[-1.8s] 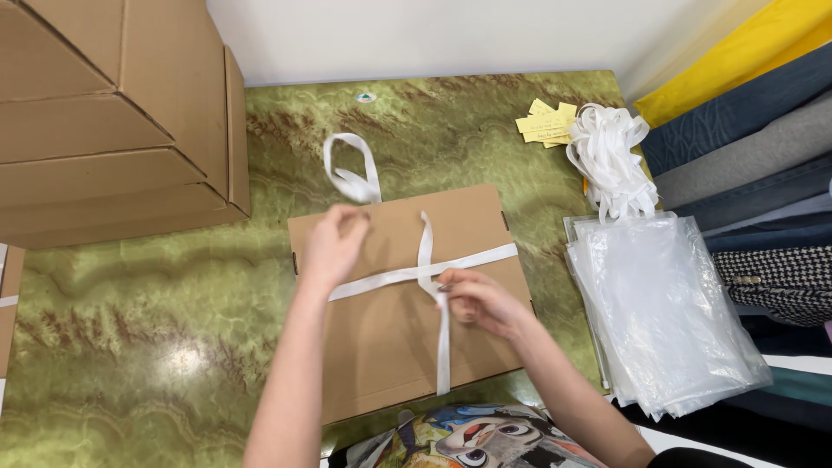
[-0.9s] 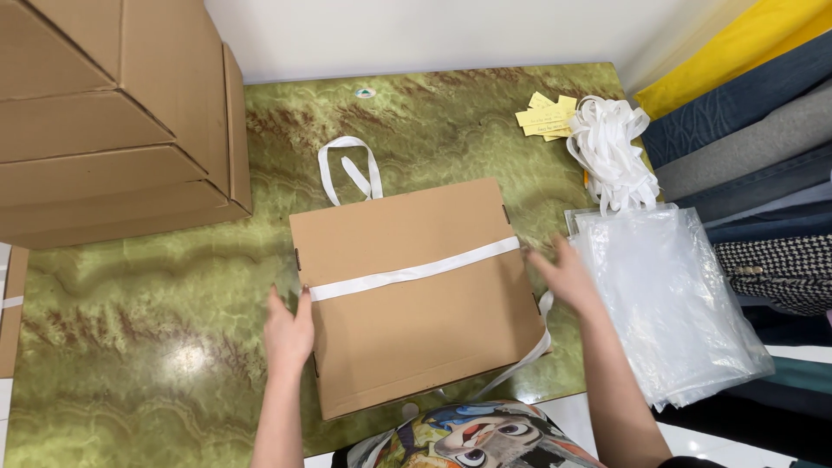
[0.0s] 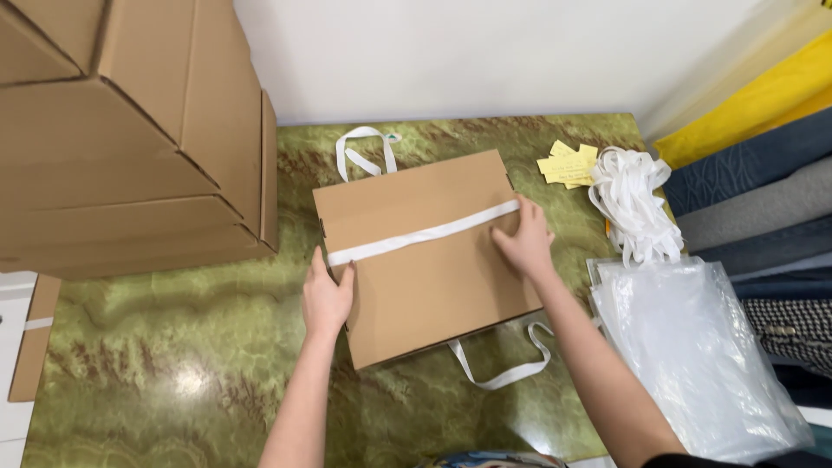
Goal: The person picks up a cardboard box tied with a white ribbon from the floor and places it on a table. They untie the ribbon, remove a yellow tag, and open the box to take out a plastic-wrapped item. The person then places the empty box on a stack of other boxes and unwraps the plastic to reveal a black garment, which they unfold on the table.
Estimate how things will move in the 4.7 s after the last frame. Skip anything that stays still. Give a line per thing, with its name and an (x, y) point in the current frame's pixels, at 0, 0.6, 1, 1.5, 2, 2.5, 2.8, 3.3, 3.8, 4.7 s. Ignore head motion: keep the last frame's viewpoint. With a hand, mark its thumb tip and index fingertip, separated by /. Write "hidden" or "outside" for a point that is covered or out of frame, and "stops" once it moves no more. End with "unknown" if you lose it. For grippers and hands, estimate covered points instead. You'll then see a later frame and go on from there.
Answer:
brown cardboard box: (429, 256) (431, 252) (440, 286) stops
white ribbon: (424, 235) (425, 231) (422, 228) (396, 219) (409, 233) (415, 199) (408, 262) (440, 245) (491, 200) (433, 279)
left hand: (352, 264)/(319, 250) (350, 265)/(325, 242) (355, 262)/(342, 240) (324, 230)/(335, 239) (366, 273)/(361, 286) (313, 233)/(339, 273) (387, 266)/(381, 296) (349, 306)/(344, 325) (279, 269)/(286, 298) (519, 285)/(501, 280)
right hand: (492, 231)/(517, 196) (428, 240)/(432, 232) (425, 231)/(428, 232) (437, 226)/(438, 224) (456, 207)/(460, 241) (494, 190)/(487, 170) (400, 282)/(391, 267) (534, 200)/(539, 219) (736, 124)/(740, 160) (453, 308)/(454, 327)

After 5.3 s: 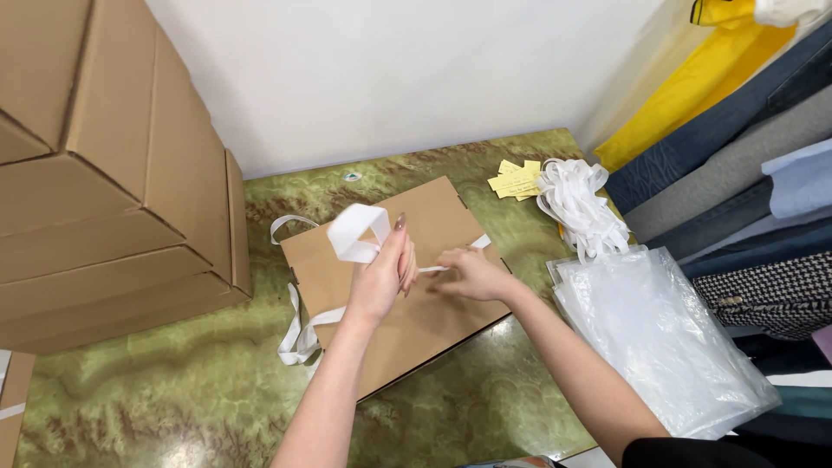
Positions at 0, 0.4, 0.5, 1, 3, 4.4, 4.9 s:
white ribbon: (383, 254) (439, 241) (447, 232) (443, 209) (461, 334) (323, 277) (386, 223)
left hand: (400, 220)/(399, 279) (369, 216)/(372, 276) (356, 220)/(363, 274) (199, 239)/(229, 281) (137, 346)/(145, 348) (154, 288)/(207, 288) (255, 306)/(243, 316)
right hand: (436, 288)/(435, 275) (516, 198)/(513, 208) (542, 178)/(539, 188) (650, 100)/(653, 148) unknown

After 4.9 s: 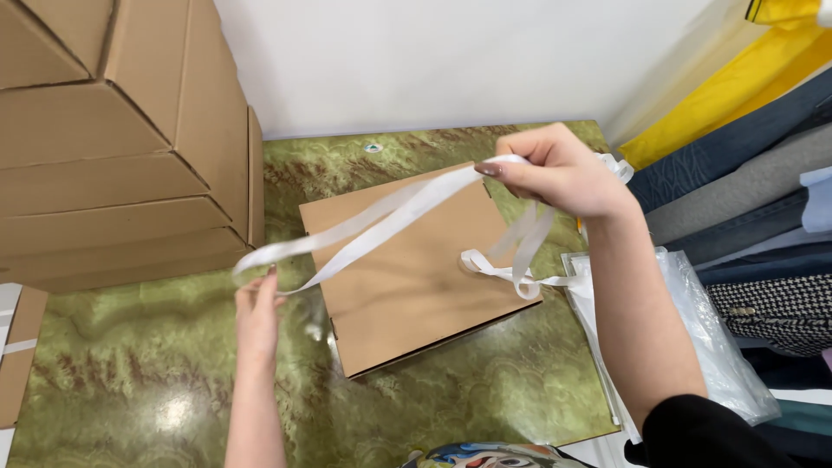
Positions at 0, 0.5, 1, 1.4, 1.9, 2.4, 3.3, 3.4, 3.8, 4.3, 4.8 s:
white ribbon: (422, 198) (431, 231) (456, 199) (408, 221) (393, 246) (416, 254) (503, 217) (517, 211) (521, 223) (459, 231) (446, 251)
left hand: (280, 268)/(263, 278) (461, 292)/(407, 197) (395, 257)/(398, 267) (350, 200)/(360, 191) (338, 199)/(334, 176) (425, 204)/(437, 194) (469, 302)/(457, 322) (451, 304)/(433, 325) (361, 294)/(345, 314) (409, 224)/(407, 237) (436, 214)/(435, 229)
right hand: (484, 168)/(513, 193) (393, 211)/(426, 228) (588, 88)/(592, 138) (508, 199)/(509, 216) (456, 232)/(456, 248) (429, 296)/(409, 253) (532, 104)/(517, 130) (551, 98)/(540, 122) (571, 138)/(568, 157) (472, 218)/(457, 218) (422, 264)/(416, 257)

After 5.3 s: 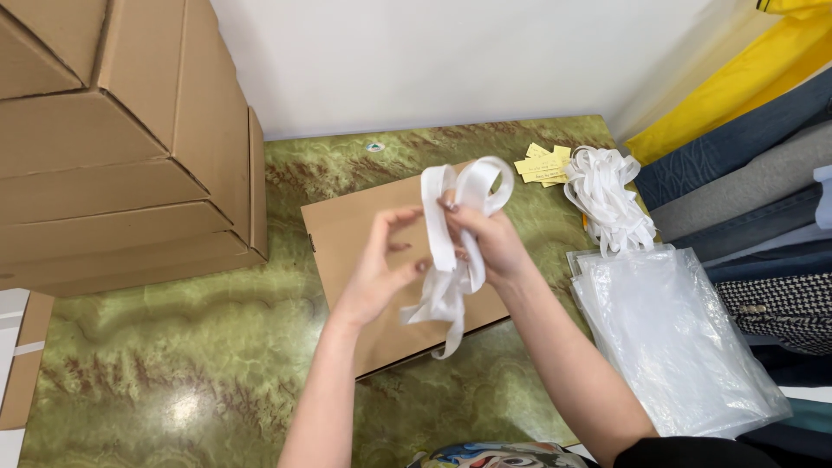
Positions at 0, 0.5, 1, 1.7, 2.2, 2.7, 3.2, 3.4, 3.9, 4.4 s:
white ribbon: (455, 241) (501, 217) (474, 235) (453, 265) (451, 262) (442, 271) (413, 264) (380, 255) (401, 258) (433, 275)
left hand: (442, 264)/(421, 215) (462, 331)/(456, 335) (425, 285)/(420, 292) (440, 257)/(428, 237) (483, 311)/(460, 297) (459, 294)/(454, 302) (431, 280)/(434, 296) (408, 254)/(416, 273) (407, 272)/(413, 271) (421, 298)/(411, 309)
right hand: (444, 209)/(445, 210) (498, 155)/(501, 189) (443, 245)/(438, 225) (421, 278)/(413, 251) (418, 265)/(409, 251) (424, 263)/(412, 250) (464, 233)/(450, 224) (456, 261)/(440, 235) (419, 313)/(420, 320) (439, 269)/(429, 274)

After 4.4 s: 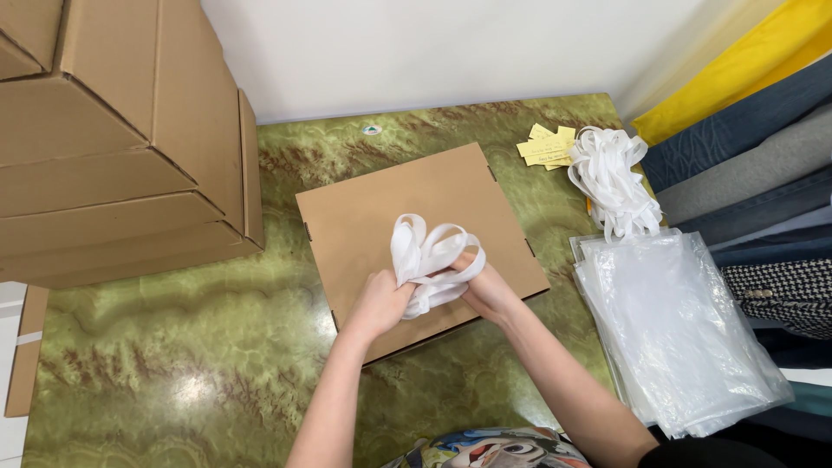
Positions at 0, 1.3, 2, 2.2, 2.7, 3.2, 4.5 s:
brown cardboard box: (417, 250) (417, 250) (417, 250) (417, 250) (417, 250) (415, 245) (539, 141)
white ribbon: (429, 264) (515, 227) (610, 154) (605, 159) (604, 158) hidden hidden
left hand: (417, 288)/(407, 299) (484, 275)/(467, 266) (430, 246)/(429, 246) (424, 242)/(426, 244) (404, 240)/(405, 238) (345, 275)/(308, 270) (436, 268)/(434, 273)
right hand: (436, 258)/(425, 263) (492, 224)/(489, 229) (608, 163)/(637, 159) (593, 171)/(623, 169) (593, 170)/(636, 150) (522, 214)/(540, 196) (603, 137)/(647, 80)

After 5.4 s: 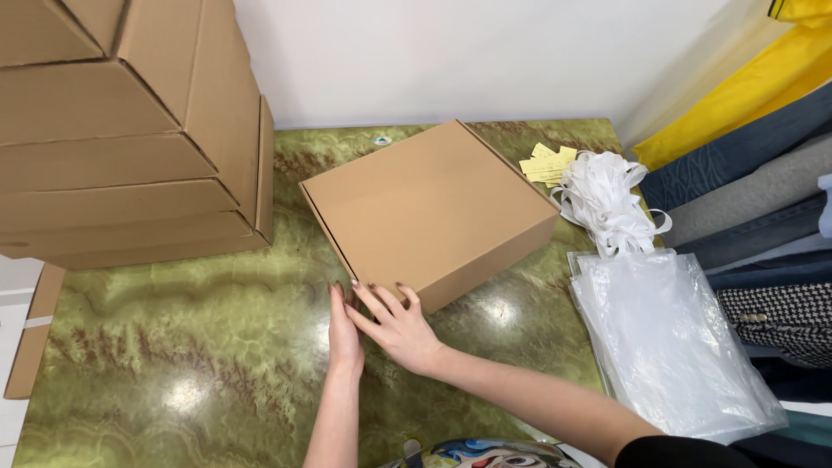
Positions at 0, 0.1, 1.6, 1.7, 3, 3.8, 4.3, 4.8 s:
brown cardboard box: (426, 214) (425, 214) (417, 212) (418, 214) (416, 179) stops
left hand: (329, 277)/(337, 273) (329, 279)/(338, 275) (331, 257)/(316, 275) (332, 258)/(314, 278) (391, 277)/(380, 267) (386, 197)/(356, 204) (393, 196)/(385, 199) (392, 199)/(389, 202)
right hand: (373, 317)/(347, 310) (372, 317)/(347, 310) (505, 246)/(516, 256) (505, 255)/(525, 259) (504, 16)/outside (462, 197)/(485, 175) (461, 171)/(485, 179) (458, 181)/(465, 186)

